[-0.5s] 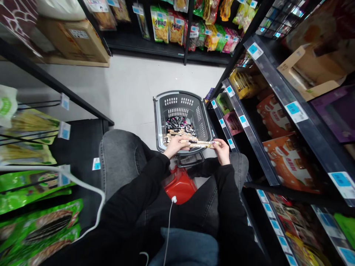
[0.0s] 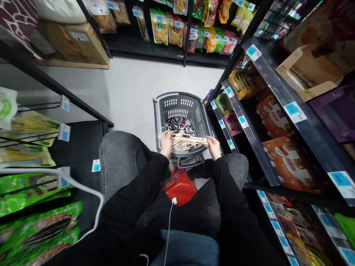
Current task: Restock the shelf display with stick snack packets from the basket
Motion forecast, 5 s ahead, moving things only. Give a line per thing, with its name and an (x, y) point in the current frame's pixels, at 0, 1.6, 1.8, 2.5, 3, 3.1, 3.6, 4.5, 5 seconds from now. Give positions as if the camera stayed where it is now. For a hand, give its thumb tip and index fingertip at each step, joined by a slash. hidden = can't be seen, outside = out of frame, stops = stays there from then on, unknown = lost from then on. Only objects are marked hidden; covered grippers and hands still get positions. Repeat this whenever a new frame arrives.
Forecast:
beige stick snack packet: hidden outside (275, 84) (202, 146) (203, 147) (201, 150) (201, 145) (184, 141) (181, 141)
left hand: (171, 132)/(172, 130) (186, 138)/(186, 141) (190, 140)/(191, 141) (196, 148)/(196, 151) (198, 155)/(197, 156) (200, 157)/(199, 157) (198, 151)/(196, 156) (188, 138)/(188, 140) (180, 134)/(182, 136)
right hand: (208, 138)/(207, 136) (347, 46)/(343, 49) (277, 81)/(274, 88) (206, 142)/(207, 142) (211, 142)/(208, 142) (211, 141)/(209, 143) (200, 147)/(204, 142) (192, 150)/(191, 145) (195, 151)/(192, 149)

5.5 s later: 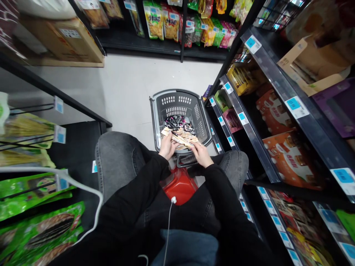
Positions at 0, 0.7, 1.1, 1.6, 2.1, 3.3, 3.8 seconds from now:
beige stick snack packet: (177, 138) (181, 136) (183, 136) (182, 135) (186, 135) (173, 139) (184, 138)
left hand: (172, 131)/(175, 132) (184, 137)/(188, 135) (192, 146)/(192, 139) (191, 143)/(188, 140) (190, 142)/(190, 141) (170, 126)/(171, 130) (168, 128)/(171, 131)
right hand: (192, 147)/(189, 142) (189, 148)/(189, 145) (190, 147)/(192, 147) (189, 147)/(191, 146) (192, 147)/(191, 148) (180, 155)/(179, 152) (200, 140)/(199, 140)

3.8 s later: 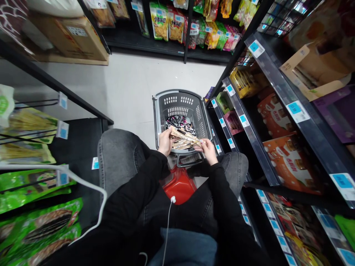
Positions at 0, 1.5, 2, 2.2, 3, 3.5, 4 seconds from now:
beige stick snack packet: (186, 137) (192, 160) (206, 147) (206, 138) hidden hidden hidden
left hand: (171, 127)/(173, 130) (198, 157)/(197, 160) (194, 155)/(191, 156) (187, 144)/(186, 146) stops
right hand: (202, 141)/(200, 141) (203, 142)/(202, 146) (222, 139)/(219, 142) (221, 138)/(218, 140) (302, 77)/(305, 75) unknown

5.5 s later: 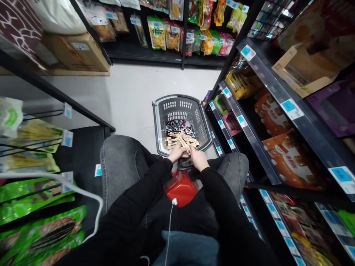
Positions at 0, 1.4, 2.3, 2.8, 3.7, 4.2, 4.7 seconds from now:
beige stick snack packet: (184, 143) (197, 139) (201, 139) (203, 143) (207, 147) (200, 152) (200, 149)
left hand: (190, 148)/(188, 145) (193, 153)/(195, 150) (197, 153)/(196, 147) (198, 157)/(199, 149) (200, 157)/(201, 153) (200, 161)/(199, 160) (198, 158)/(195, 157)
right hand: (190, 151)/(190, 150) (194, 151)/(193, 153) (197, 146)/(196, 150) (207, 141)/(204, 144) (220, 140)/(220, 139) (209, 141)/(211, 139) (205, 143)/(206, 143)

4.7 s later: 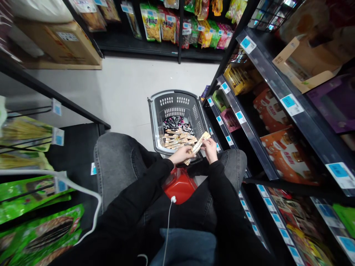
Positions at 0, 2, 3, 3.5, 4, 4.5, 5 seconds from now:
left hand: (196, 156)/(193, 155) (184, 145)/(186, 145) (196, 150)/(194, 150) (193, 147)/(195, 147) (196, 150)/(196, 153) (198, 152)/(197, 154) (198, 153)/(195, 154)
right hand: (203, 140)/(204, 140) (299, 52)/(299, 57) (199, 144)/(200, 146) (202, 140)/(204, 141) (208, 142)/(205, 140) (210, 141)/(211, 139) (202, 144)/(209, 137)

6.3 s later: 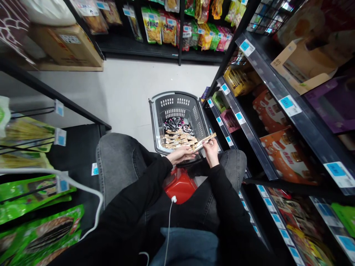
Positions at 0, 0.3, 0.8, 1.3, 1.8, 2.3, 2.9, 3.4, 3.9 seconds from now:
beige stick snack packet: (203, 142) (202, 142) (185, 138) (182, 139) (180, 137) (178, 138) (183, 139) (203, 148) (193, 163)
left hand: (195, 153)/(196, 150) (194, 147)/(194, 148) (192, 144)/(189, 146) (190, 144)/(188, 145) (186, 139)/(187, 139) (180, 134)/(184, 136) (172, 131)/(177, 133) (193, 154)/(193, 151) (198, 157)/(197, 158)
right hand: (203, 143)/(209, 140) (193, 148)/(197, 142) (192, 150)/(190, 141) (193, 154)/(190, 150) (196, 146)/(191, 143) (190, 147)/(189, 144) (197, 142)/(201, 141) (219, 136)/(215, 136) (200, 141)/(195, 143)

